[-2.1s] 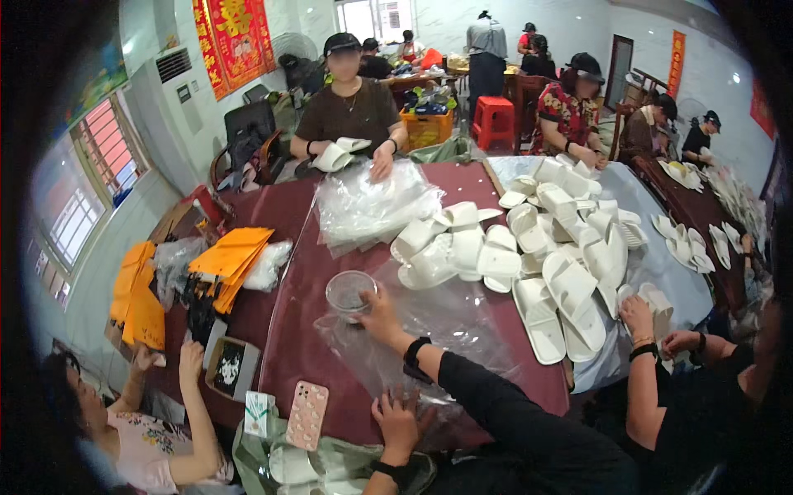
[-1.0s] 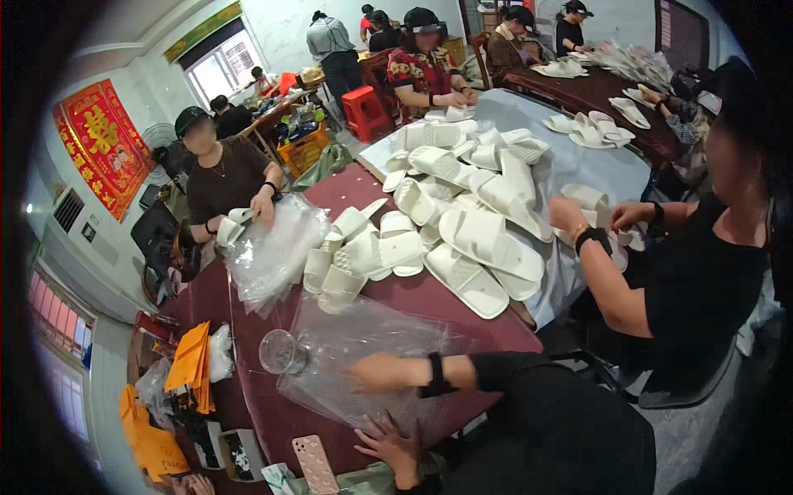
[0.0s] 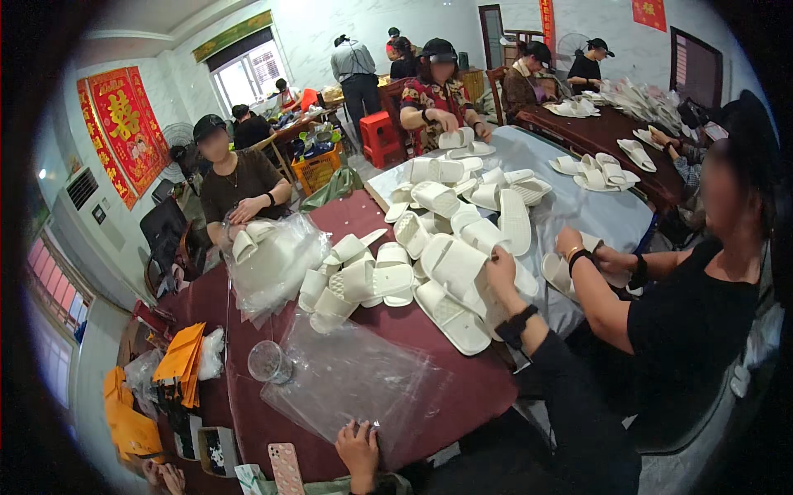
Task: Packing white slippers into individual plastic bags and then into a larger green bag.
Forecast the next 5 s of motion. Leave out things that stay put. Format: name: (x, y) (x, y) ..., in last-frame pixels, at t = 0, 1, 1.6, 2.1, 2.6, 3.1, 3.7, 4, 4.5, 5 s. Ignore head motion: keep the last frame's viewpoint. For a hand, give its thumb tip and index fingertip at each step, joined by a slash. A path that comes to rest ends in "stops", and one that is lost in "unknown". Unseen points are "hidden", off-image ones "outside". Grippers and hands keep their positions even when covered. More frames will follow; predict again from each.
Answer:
pair of white slippers: (481, 269) (419, 442) (406, 405) (400, 407) (386, 398) (382, 387) (379, 392) (382, 391) (386, 391) (381, 399)
clear plastic bag: (357, 384) (347, 376) (342, 383) (343, 381) (360, 388) (368, 387) (367, 391) (369, 390) (370, 389) (368, 395)
left hand: (374, 433)/(366, 423) (342, 424)/(339, 414) (356, 426)/(344, 407) (363, 426)/(355, 406) (384, 425)/(381, 403) (394, 433)/(391, 410) (378, 439)/(353, 430) (376, 440)/(363, 437) (359, 441)/(355, 437) (363, 447)/(359, 438)
right hand: (488, 260)/(490, 258) (423, 432)/(414, 426) (407, 414)/(401, 406) (408, 415)/(403, 408) (389, 413)/(387, 400) (379, 394)/(375, 376) (418, 395)/(418, 365) (430, 369)/(428, 360) (431, 358)/(426, 358) (415, 399)/(408, 384)

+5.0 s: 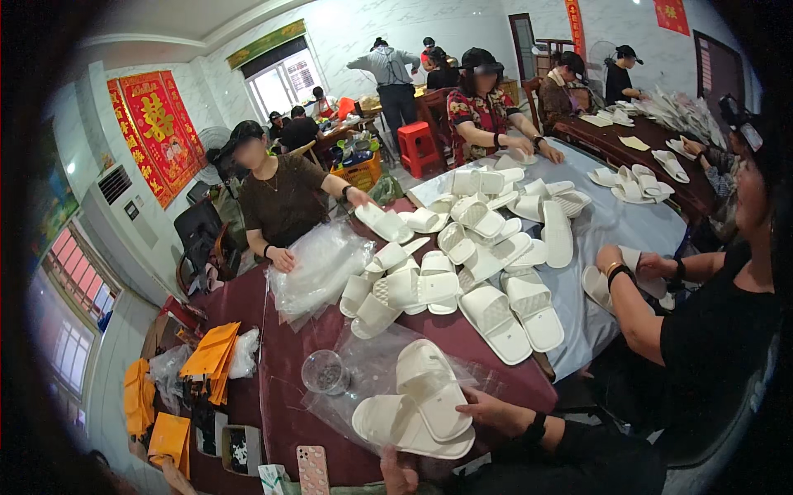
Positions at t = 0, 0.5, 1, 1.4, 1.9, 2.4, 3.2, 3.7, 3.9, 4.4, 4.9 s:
pair of white slippers: (420, 405) (416, 411) (411, 403) (411, 403) (412, 403) (414, 402) (412, 402) (379, 386) (383, 385) (444, 410) (442, 421)
clear plastic bag: (408, 401) (406, 405) (404, 398) (404, 397) (406, 398) (405, 398) (403, 397) (376, 391) (378, 393) (412, 403) (412, 412)
left hand: (396, 453)/(393, 444) (409, 458)/(409, 452) (423, 462)/(422, 465) (415, 451)/(413, 465) (418, 453)/(411, 449) (417, 453)/(416, 444) (396, 446)/(402, 448) (314, 421)/(343, 428) (321, 424)/(352, 438) (430, 459)/(443, 457) (435, 458)/(441, 462)
right hand: (456, 406)/(450, 391) (463, 440)/(441, 406) (462, 414)/(447, 405) (444, 403)/(446, 389) (440, 394)/(445, 392) (453, 412)/(459, 398) (448, 393)/(445, 390) (421, 353)/(420, 364) (427, 348)/(425, 361) (500, 377)/(492, 374) (396, 416)/(371, 406)

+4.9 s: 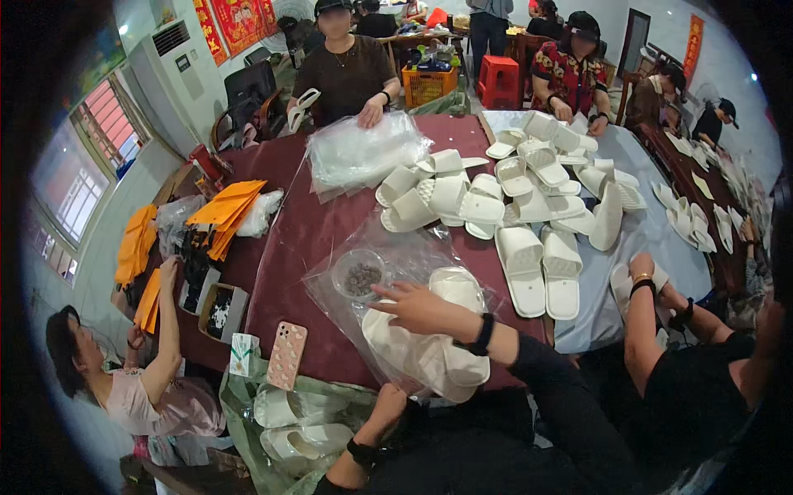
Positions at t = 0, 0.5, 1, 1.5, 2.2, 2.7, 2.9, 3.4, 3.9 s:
pair of white slippers: (431, 344) (421, 338) (433, 319) (439, 301) (353, 361) (309, 350) (272, 366) (292, 442) (305, 450)
clear plastic bag: (406, 324) (400, 317) (420, 310) (432, 304) (353, 351) (315, 350) (280, 360) (297, 441) (308, 444)
left hand: (410, 379)/(412, 386) (398, 380)/(400, 387) (385, 350)/(403, 363) (326, 324)/(362, 341) (332, 358)/(365, 363) (221, 389)/(210, 372) (255, 458)/(213, 450) (244, 482)/(247, 486) (241, 464)/(241, 468)
right hand: (392, 321)/(373, 302) (371, 303)/(369, 285) (467, 372)/(476, 307) (502, 286)/(506, 268) (373, 365)/(382, 296) (369, 347)/(375, 314) (363, 341)/(369, 307) (312, 429)/(310, 411) (334, 452)/(327, 447)

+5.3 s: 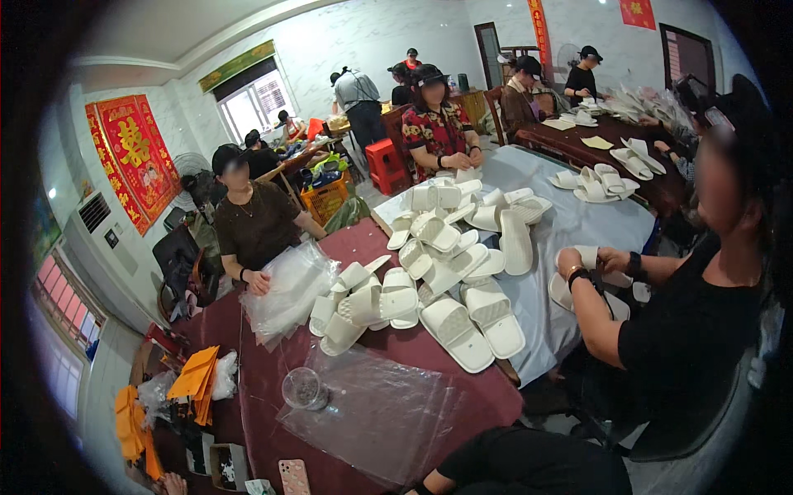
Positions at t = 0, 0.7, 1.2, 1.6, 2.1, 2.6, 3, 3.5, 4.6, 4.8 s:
pair of white slippers: (472, 324) (472, 324) (472, 324) (472, 324) (472, 324) (472, 324) (472, 324) (474, 325) (431, 466) (439, 454)
clear plastic cup: (305, 390) (305, 390) (305, 390) (306, 387) (287, 376) stops
left hand: outside outside (382, 448)/(358, 434) (389, 445)/(362, 432) (380, 446)/(355, 434) (396, 457)/(371, 439) (391, 446)/(370, 430) (415, 461)/(408, 444) (403, 430)/(398, 417) (407, 422)/(401, 410)
right hand: (397, 491)/(389, 489) outside (395, 447)/(378, 436) (327, 408)/(305, 393) (308, 399)/(283, 376) (387, 416)/(365, 392) (465, 351)/(467, 336) (460, 326)/(469, 322) (467, 465)/(438, 457) (482, 457)/(450, 445)

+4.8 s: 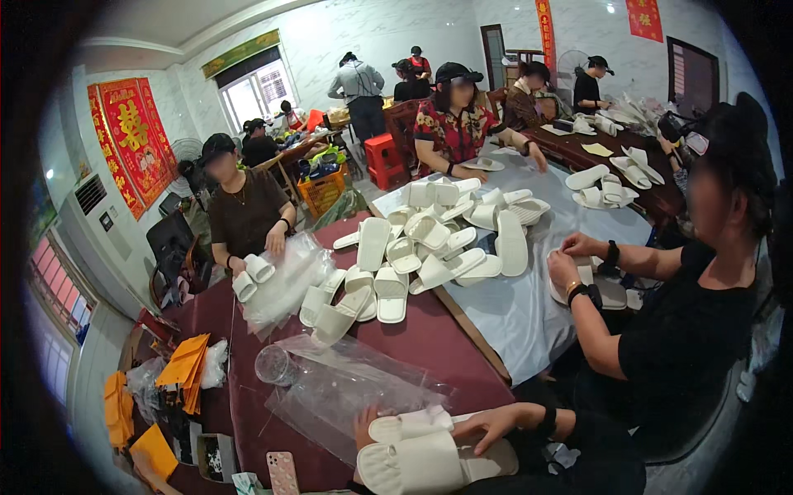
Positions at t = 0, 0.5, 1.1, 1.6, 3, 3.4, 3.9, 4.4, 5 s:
pair of white slippers: (431, 452) (446, 448) (440, 420) (443, 416) (388, 395) (381, 403) (388, 406) (397, 396) (389, 404)
clear plastic bag: (359, 394) (359, 389) (357, 394) (364, 395) (373, 383) (375, 378) (375, 383) (392, 369) (390, 376)
left hand: (398, 417)/(391, 405) (380, 409)/(380, 394) (369, 426)/(371, 397) (376, 425)/(372, 398) (379, 443)/(360, 420) (371, 435)/(357, 427) (398, 449)/(387, 423) (406, 439)/(403, 427) (366, 439)/(373, 425)
right hand: (474, 456)/(441, 442) (480, 450)/(452, 438) (454, 442)/(442, 420) (446, 445)/(438, 419) (404, 422)/(398, 402) (405, 425)/(410, 402) (410, 418)/(415, 396) (420, 401)/(428, 373) (405, 418)/(410, 383)

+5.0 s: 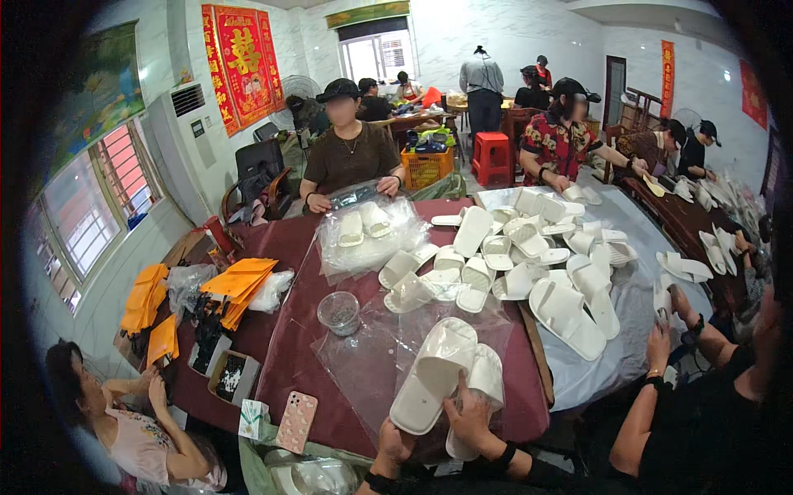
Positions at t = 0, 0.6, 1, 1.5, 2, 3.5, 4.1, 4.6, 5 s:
pair of white slippers: (450, 384) (461, 380) (452, 375) (455, 370) (459, 360) (467, 358) (466, 354) (467, 353) (465, 363)
left hand: (401, 410)/(414, 400) (404, 408)/(414, 405) (414, 415)/(414, 412) (416, 418)/(412, 414) (417, 415)/(418, 414) (427, 424)/(428, 427) (432, 427)/(431, 430) (438, 430)/(437, 433) (439, 420)/(442, 420)
right hand: (448, 403)/(467, 371) (443, 395)/(460, 365) (450, 427)/(454, 392) (460, 433)/(474, 398) (485, 411)/(490, 392) (441, 420)/(437, 398) (447, 408)/(447, 397) (461, 400)/(461, 394) (445, 421)/(448, 418)

